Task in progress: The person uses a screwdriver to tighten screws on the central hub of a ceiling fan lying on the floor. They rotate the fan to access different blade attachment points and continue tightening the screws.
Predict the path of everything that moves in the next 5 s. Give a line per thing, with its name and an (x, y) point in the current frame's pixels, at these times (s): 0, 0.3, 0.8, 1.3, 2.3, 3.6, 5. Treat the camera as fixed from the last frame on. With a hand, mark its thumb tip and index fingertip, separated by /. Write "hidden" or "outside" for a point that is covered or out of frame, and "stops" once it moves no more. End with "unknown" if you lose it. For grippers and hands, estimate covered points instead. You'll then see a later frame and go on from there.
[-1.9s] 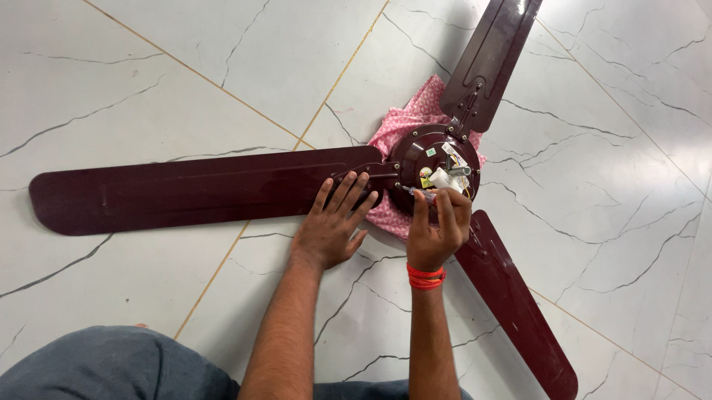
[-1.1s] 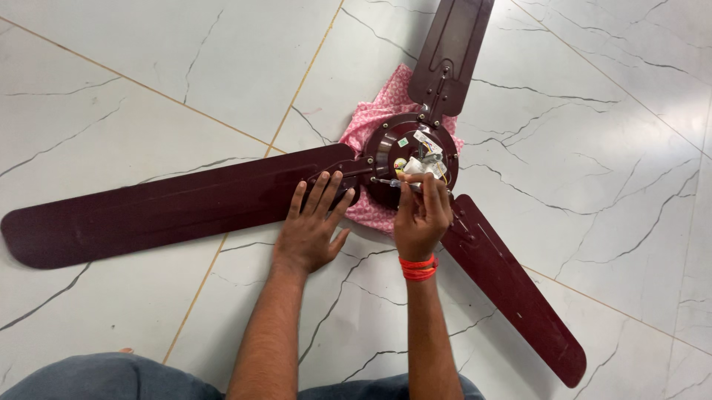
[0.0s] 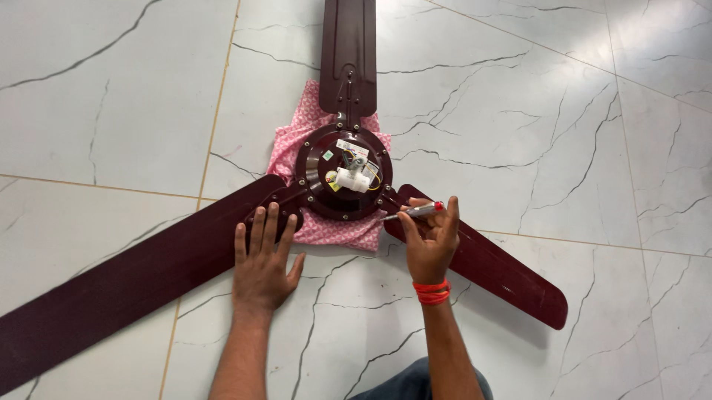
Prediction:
small screwdriver with clear handle and red cap: (418, 211) (427, 200) (414, 205) (412, 204) (405, 200) (410, 206) (403, 206)
right hand: (405, 210)/(453, 188) (414, 202)/(454, 181) (402, 204)/(434, 183) (400, 202)/(420, 188) (405, 203)/(421, 178) (408, 202)/(419, 187) (398, 205)/(411, 180)

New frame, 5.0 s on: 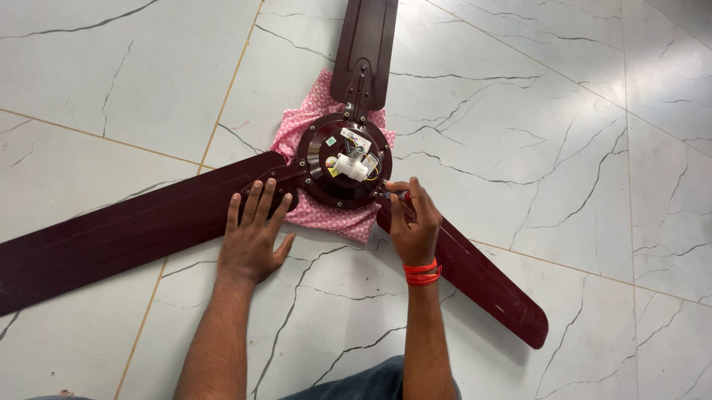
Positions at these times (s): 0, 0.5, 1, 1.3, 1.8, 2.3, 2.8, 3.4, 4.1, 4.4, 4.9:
right hand: (394, 195)/(408, 170) (395, 192)/(407, 183) (391, 193)/(398, 186) (400, 193)/(412, 186) (397, 194)/(408, 192) (404, 192)/(406, 191) (411, 191)/(415, 185) (401, 193)/(407, 188) (410, 192)/(415, 192) (407, 192)/(416, 188) (409, 196)/(416, 181)

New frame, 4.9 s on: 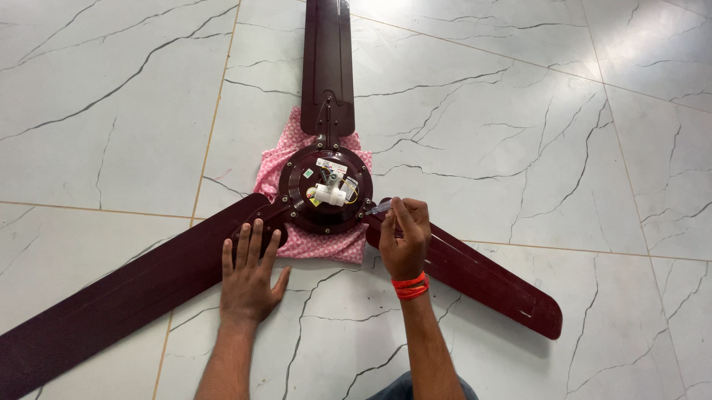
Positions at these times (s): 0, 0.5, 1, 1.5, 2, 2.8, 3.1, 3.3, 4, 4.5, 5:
small screwdriver with clear handle and red cap: (380, 208) (379, 210) (387, 206) (364, 132) (349, 134) (359, 125) (359, 127) (360, 127) (364, 130) (357, 132) (363, 130)
left hand: (289, 271)/(278, 230) (290, 271)/(278, 232) (290, 270)/(278, 231) (293, 271)/(281, 232) (294, 269)/(282, 231) (296, 264)/(285, 226) (296, 264)/(286, 223) stops
right hand: (389, 210)/(393, 195) (389, 206)/(387, 196) (386, 209)/(398, 196) (365, 128)/(374, 114) (349, 129)/(356, 115) (355, 115)/(363, 106) (357, 115)/(366, 127) (367, 122)/(360, 126) (366, 130)/(383, 136) (360, 136)/(373, 127) (367, 130)/(382, 137)

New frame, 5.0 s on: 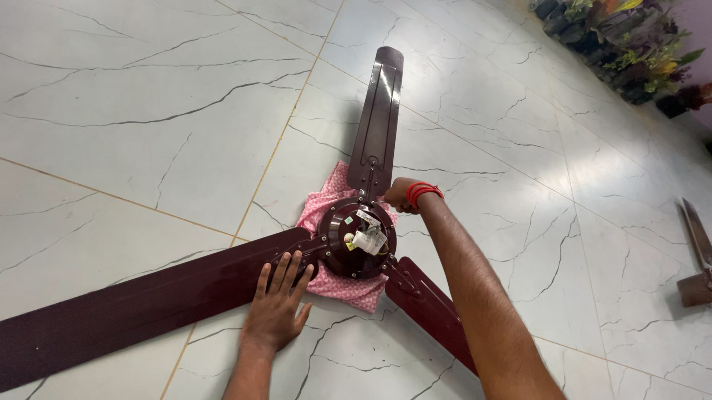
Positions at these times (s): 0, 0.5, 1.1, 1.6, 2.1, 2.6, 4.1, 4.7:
right hand: (385, 200)/(397, 208) (378, 202)/(398, 210) (384, 199)/(390, 202) (390, 201)/(401, 207) (389, 199)/(394, 199) (382, 207)/(394, 210) (382, 209)/(377, 206) (376, 204)/(377, 200)

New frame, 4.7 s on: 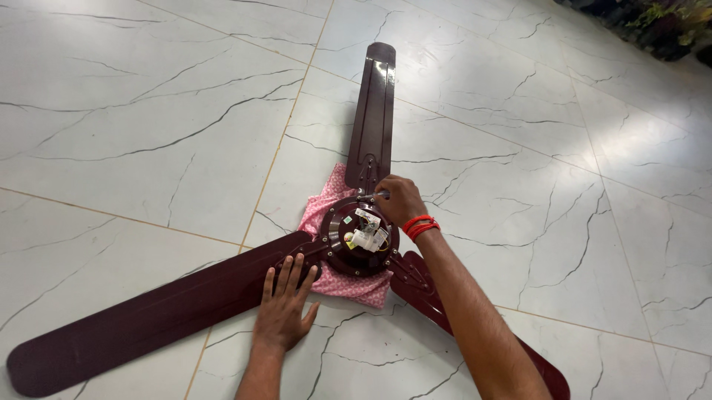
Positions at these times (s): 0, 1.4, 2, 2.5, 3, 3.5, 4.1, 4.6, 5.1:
small screwdriver with clear handle and red cap: (377, 196) (367, 203) (363, 203) (364, 201) (364, 198) (359, 199) (365, 201) (361, 201) (352, 201)
right hand: (376, 197)/(377, 193) (363, 205)/(365, 198) (365, 203)/(365, 197) (364, 204)/(369, 200) (365, 191)/(378, 195) (362, 199)/(373, 199) (370, 196)/(384, 204) (366, 203)/(378, 205) (366, 203)/(372, 203)

